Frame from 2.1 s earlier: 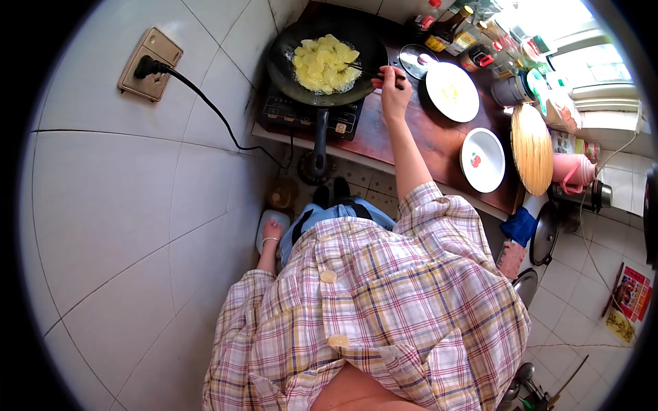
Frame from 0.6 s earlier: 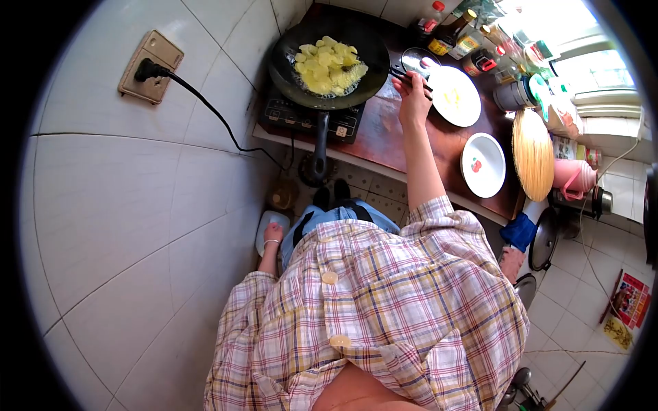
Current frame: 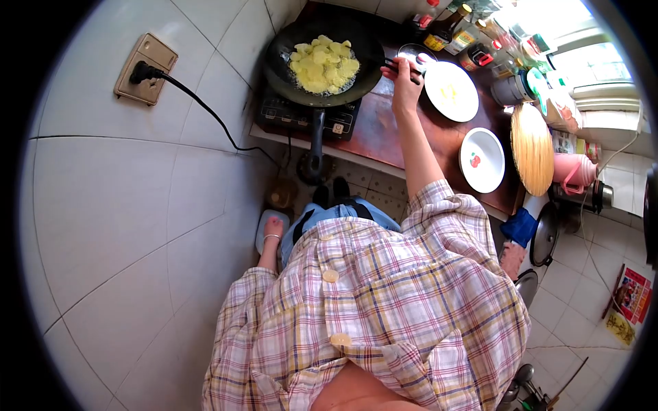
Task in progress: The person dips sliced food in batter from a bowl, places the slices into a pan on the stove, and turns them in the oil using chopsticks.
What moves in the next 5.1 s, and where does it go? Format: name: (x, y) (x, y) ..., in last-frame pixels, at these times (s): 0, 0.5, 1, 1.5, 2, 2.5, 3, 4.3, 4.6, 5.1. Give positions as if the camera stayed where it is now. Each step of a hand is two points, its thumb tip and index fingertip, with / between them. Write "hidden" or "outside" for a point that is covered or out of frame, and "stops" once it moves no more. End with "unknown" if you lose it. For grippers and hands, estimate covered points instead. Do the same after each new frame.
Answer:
pair of black chopsticks: (391, 66) (358, 76) (357, 71) (361, 59) (354, 57) (341, 62) (346, 72) (341, 61) (345, 57) (338, 73)
right hand: (406, 61)/(395, 61) (364, 76)/(362, 75) (362, 71)/(362, 67) (369, 55)/(368, 54) (370, 49)/(362, 51) (348, 57)/(344, 57) (347, 69)/(344, 68) (343, 62)/(343, 59) (348, 55)/(349, 52) (341, 75)/(341, 71)

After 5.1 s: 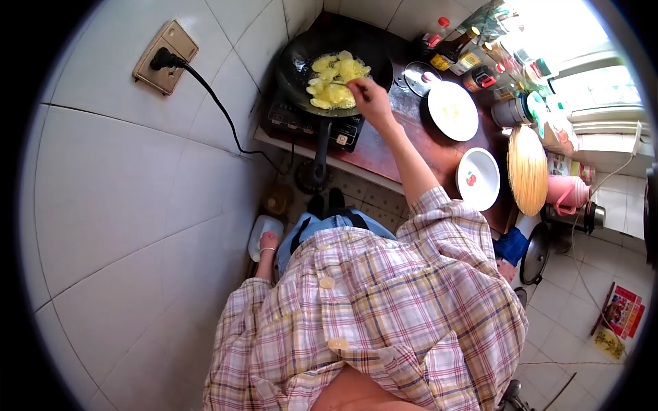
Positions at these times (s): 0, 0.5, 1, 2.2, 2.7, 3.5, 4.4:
pair of black chopsticks: (350, 85) (356, 72) (350, 83) (349, 83) (359, 83) (381, 88) (378, 80)
right hand: (352, 87)/(352, 84) (356, 70)/(356, 68) (356, 80)/(355, 78) (352, 83)/(353, 80) (361, 82)/(362, 79) (387, 81)/(383, 82) (381, 76)/(378, 75)

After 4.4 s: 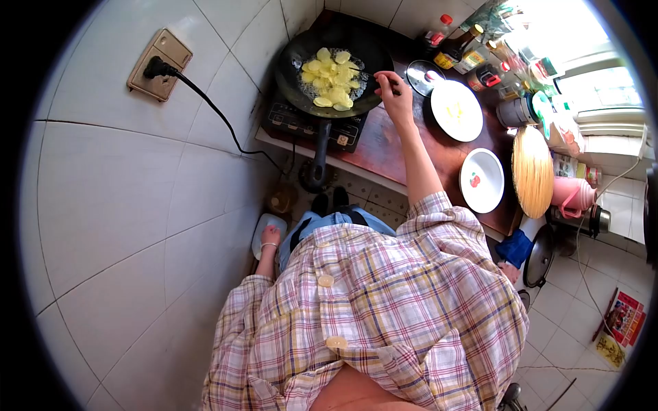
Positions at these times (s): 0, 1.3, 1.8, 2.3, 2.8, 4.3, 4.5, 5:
pair of black chopsticks: (377, 80) (368, 97) (363, 94) (377, 89) (352, 109) (346, 90) (340, 91) (330, 77)
right hand: (380, 77)/(377, 75) (372, 96)/(371, 94) (367, 90)/(367, 89) (382, 88)/(380, 85) (358, 109)/(356, 106) (361, 84)/(353, 86) (349, 86)/(346, 87) (339, 71)/(335, 71)

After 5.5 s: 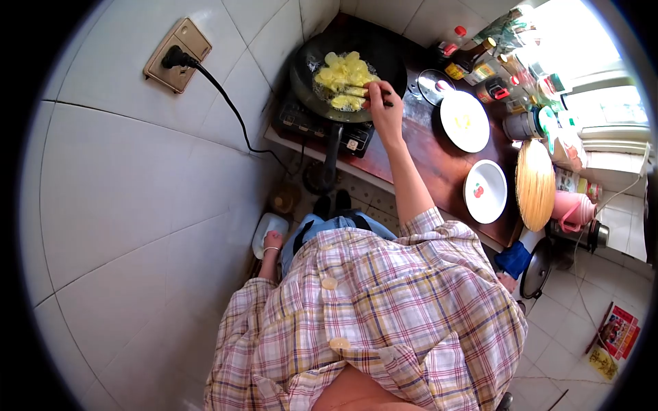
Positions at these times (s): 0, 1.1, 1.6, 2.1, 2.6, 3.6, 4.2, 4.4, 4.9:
pair of black chopsticks: (365, 94) (343, 94) (361, 114) (375, 119) (374, 123) (363, 113) (368, 117) (365, 118) (348, 121)
yellow potato slices: (345, 78) (335, 87) (338, 87) (339, 87) (340, 89) (343, 85) (343, 82) (342, 81) (337, 84)
left hand: (281, 234)/(276, 233) (279, 200)/(276, 196) (277, 205)/(274, 203) (283, 202)/(280, 199) (283, 186)/(281, 180) (290, 153)/(288, 147) (293, 155)/(290, 150) stops
right hand: (374, 85)/(366, 86) (352, 91)/(348, 89) (365, 111)/(366, 111) (383, 114)/(382, 112) (385, 117)/(379, 114) (373, 112)/(369, 111) (385, 113)/(375, 113) (386, 116)/(376, 115) (365, 120)/(359, 121)

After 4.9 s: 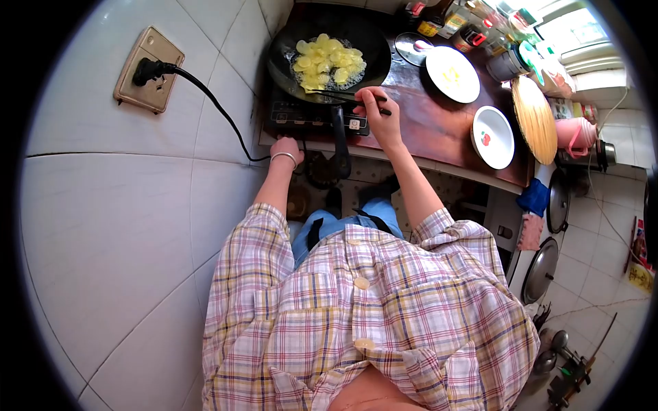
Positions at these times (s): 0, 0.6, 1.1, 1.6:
pair of black chopsticks: (350, 98) (359, 87) (350, 78) (348, 73)
right hand: (367, 92)/(360, 95) (361, 89)/(361, 87) (357, 75)/(354, 76) (354, 72)/(353, 71)

